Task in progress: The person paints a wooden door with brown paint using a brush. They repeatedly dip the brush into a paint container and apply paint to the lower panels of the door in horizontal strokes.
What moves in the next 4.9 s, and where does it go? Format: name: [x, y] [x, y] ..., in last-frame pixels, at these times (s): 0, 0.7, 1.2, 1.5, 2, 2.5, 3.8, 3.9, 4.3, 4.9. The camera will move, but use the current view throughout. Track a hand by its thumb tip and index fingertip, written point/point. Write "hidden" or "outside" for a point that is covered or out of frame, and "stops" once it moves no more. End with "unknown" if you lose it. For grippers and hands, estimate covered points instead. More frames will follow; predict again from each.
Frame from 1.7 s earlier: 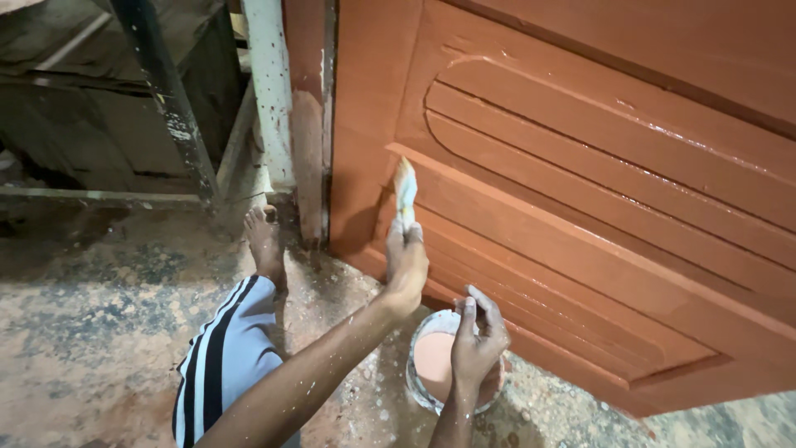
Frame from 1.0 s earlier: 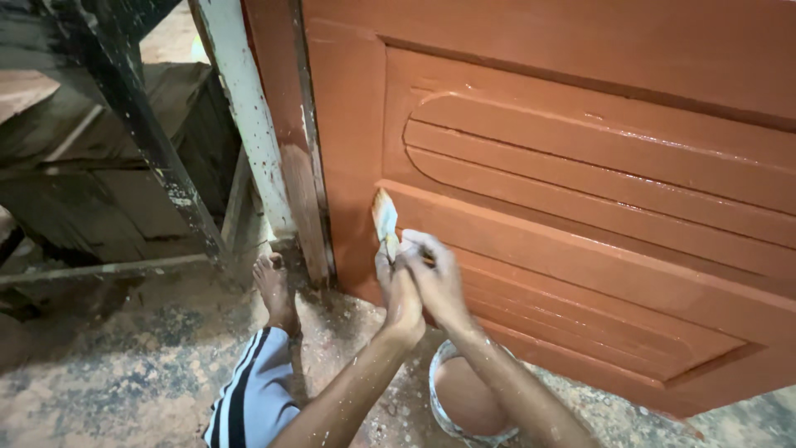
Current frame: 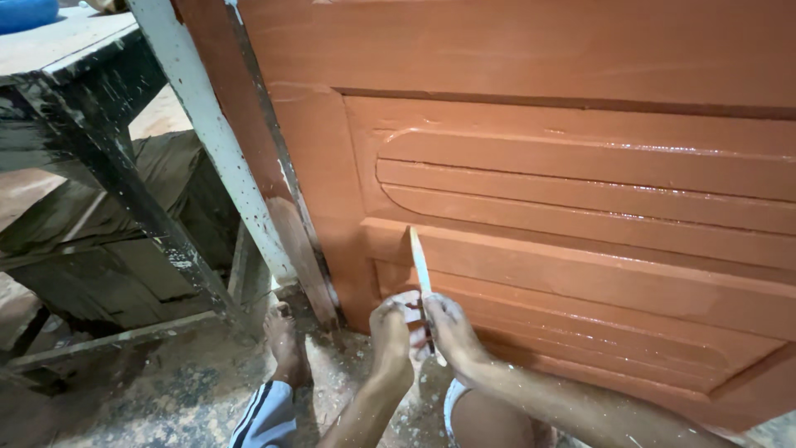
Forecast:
paintbrush with pale handle: [423, 280] [427, 301] [441, 306] [426, 315] [432, 314] [427, 329] [434, 324] [439, 328] [471, 315] [656, 391]
left hand: [400, 307]/[416, 301] [373, 291]/[372, 273] [378, 289]/[370, 278] [366, 288]/[361, 274] [376, 291]/[370, 282] [371, 295]/[371, 285] [356, 296]/[348, 285] [357, 296]/[349, 286] [365, 291]/[360, 284] [434, 299]/[430, 293]
right hand: [430, 298]/[413, 304] [435, 312]/[414, 315] [435, 328]/[424, 319] [430, 339]/[419, 330] [435, 339]/[425, 331] [421, 356]/[415, 350] [434, 340]/[422, 332] [437, 354]/[427, 342] [490, 334]/[464, 326] [641, 398]/[632, 386]

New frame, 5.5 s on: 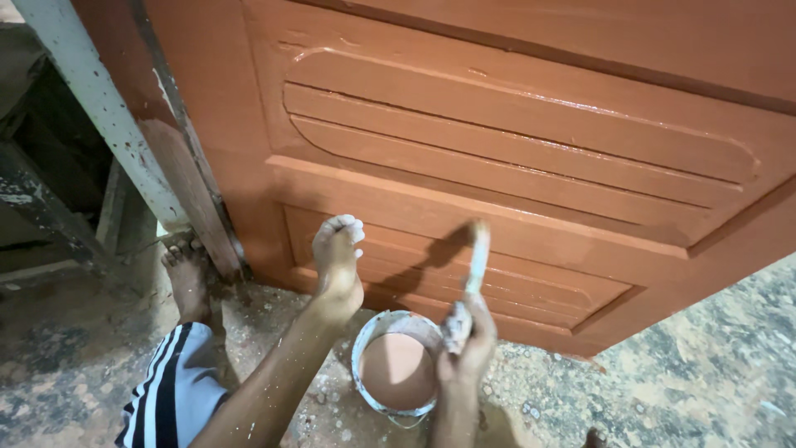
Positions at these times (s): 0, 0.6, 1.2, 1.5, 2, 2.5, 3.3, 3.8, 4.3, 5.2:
paintbrush with pale handle: [474, 276] [392, 279] [455, 292] [388, 293] [481, 312] [409, 303] [411, 307] [477, 319] [432, 302] [430, 295]
left hand: [355, 230]/[351, 222] [330, 236]/[325, 231] [332, 238]/[328, 232] [343, 239]/[341, 235] [341, 243]/[336, 236] [347, 249]/[344, 241] [345, 249]/[344, 242] [344, 249]/[340, 240] [357, 248]/[354, 241] [377, 265]/[374, 260]
right hand: [470, 299]/[463, 282] [402, 299]/[384, 288] [448, 295]/[447, 297] [390, 314]/[379, 301] [471, 324]/[467, 315] [404, 325]/[400, 309] [404, 331]/[399, 318] [460, 331]/[463, 316] [427, 331]/[419, 314] [419, 323]/[416, 319]

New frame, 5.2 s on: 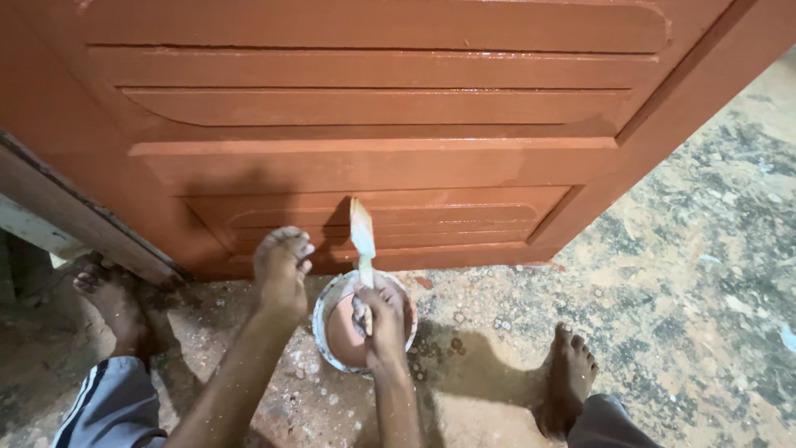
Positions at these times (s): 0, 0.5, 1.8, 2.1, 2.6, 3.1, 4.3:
paintbrush with pale handle: [364, 255] [405, 250] [412, 260] [474, 262] [395, 260] [419, 257] [399, 256]
left hand: [300, 239]/[294, 234] [318, 259]/[318, 252] [376, 292]/[379, 284] [381, 285]/[381, 279] [370, 291]/[375, 282] [365, 287]/[370, 280] [361, 290]/[366, 281]
right hand: [360, 288]/[356, 285] [391, 272]/[390, 258] [408, 293]/[401, 274] [459, 281]/[455, 275] [390, 293]/[385, 271] [405, 282]/[397, 279] [391, 286]/[386, 270]

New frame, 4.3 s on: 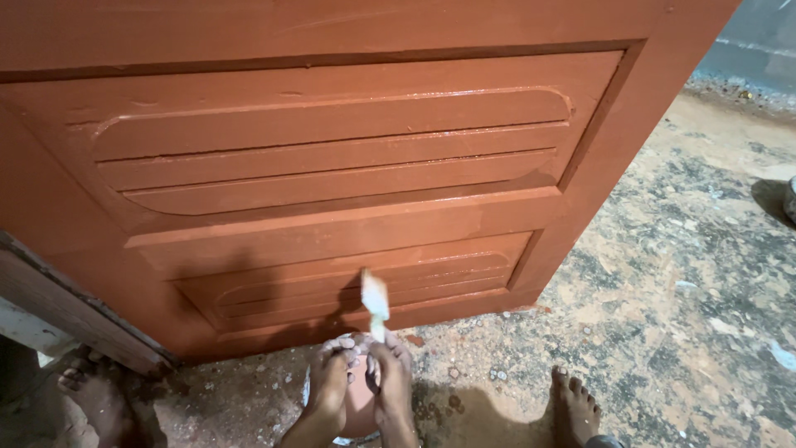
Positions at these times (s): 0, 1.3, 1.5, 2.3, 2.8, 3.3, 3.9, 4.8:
paintbrush with pale handle: [377, 317] [365, 320] [381, 315] [368, 316] [393, 313] [396, 314] [362, 320] [373, 315]
right hand: [372, 347]/[366, 333] [359, 345]/[351, 331] [376, 341]/[370, 325] [363, 346]/[352, 333] [381, 339]/[374, 330] [390, 335]/[386, 327] [360, 348]/[353, 334] [371, 339]/[361, 324]

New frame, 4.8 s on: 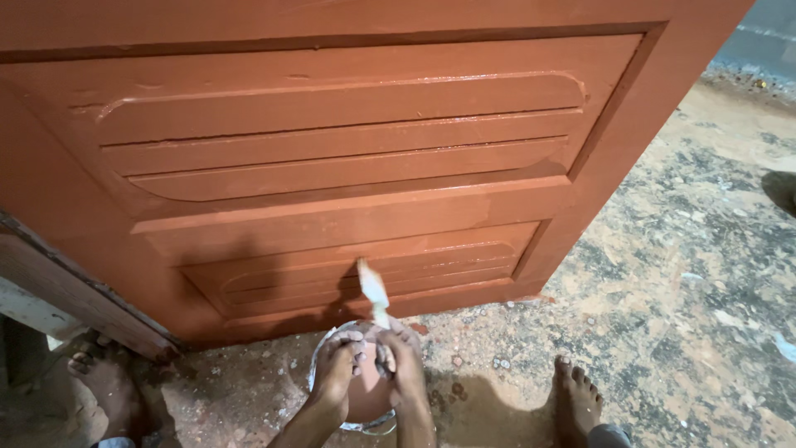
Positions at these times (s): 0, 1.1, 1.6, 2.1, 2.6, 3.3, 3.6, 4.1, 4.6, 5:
paintbrush with pale handle: [378, 305] [421, 305] [377, 311] [394, 311] [433, 307] [436, 311] [414, 312] [432, 310] [396, 317] [440, 311]
left hand: [356, 346]/[359, 340] [355, 349]/[358, 343] [358, 351]/[361, 346] [364, 348]/[366, 343] [366, 349]/[371, 345] [365, 349]/[369, 342] [366, 347]/[370, 341] [368, 347]/[370, 343] [379, 345]/[382, 337] [375, 346]/[376, 342]
right hand: [377, 329]/[367, 313] [401, 327]/[401, 315] [376, 338]/[370, 328] [391, 327]/[384, 332] [418, 330]/[415, 320] [423, 327]/[422, 326] [401, 329]/[397, 328] [423, 329]/[421, 327] [392, 339]/[384, 331] [429, 331]/[421, 326]

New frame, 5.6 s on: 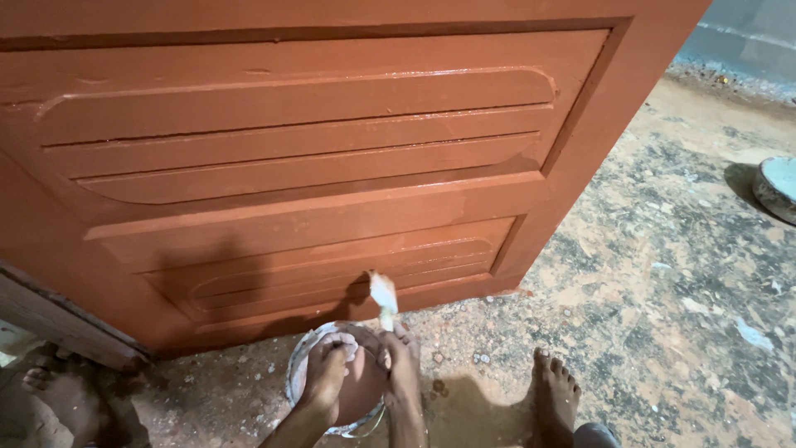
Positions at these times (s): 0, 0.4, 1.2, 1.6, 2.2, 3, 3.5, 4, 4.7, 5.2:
paintbrush with pale handle: [387, 312] [404, 307] [393, 307] [372, 312] [358, 315] [373, 311] [378, 308] [374, 311] [419, 299] [364, 315]
right hand: [381, 334]/[374, 324] [390, 331]/[386, 323] [380, 328]/[377, 326] [369, 338]/[367, 323] [354, 341]/[347, 333] [366, 342]/[359, 329] [383, 331]/[381, 338] [374, 336]/[365, 318] [408, 323]/[407, 310] [369, 343]/[359, 336]

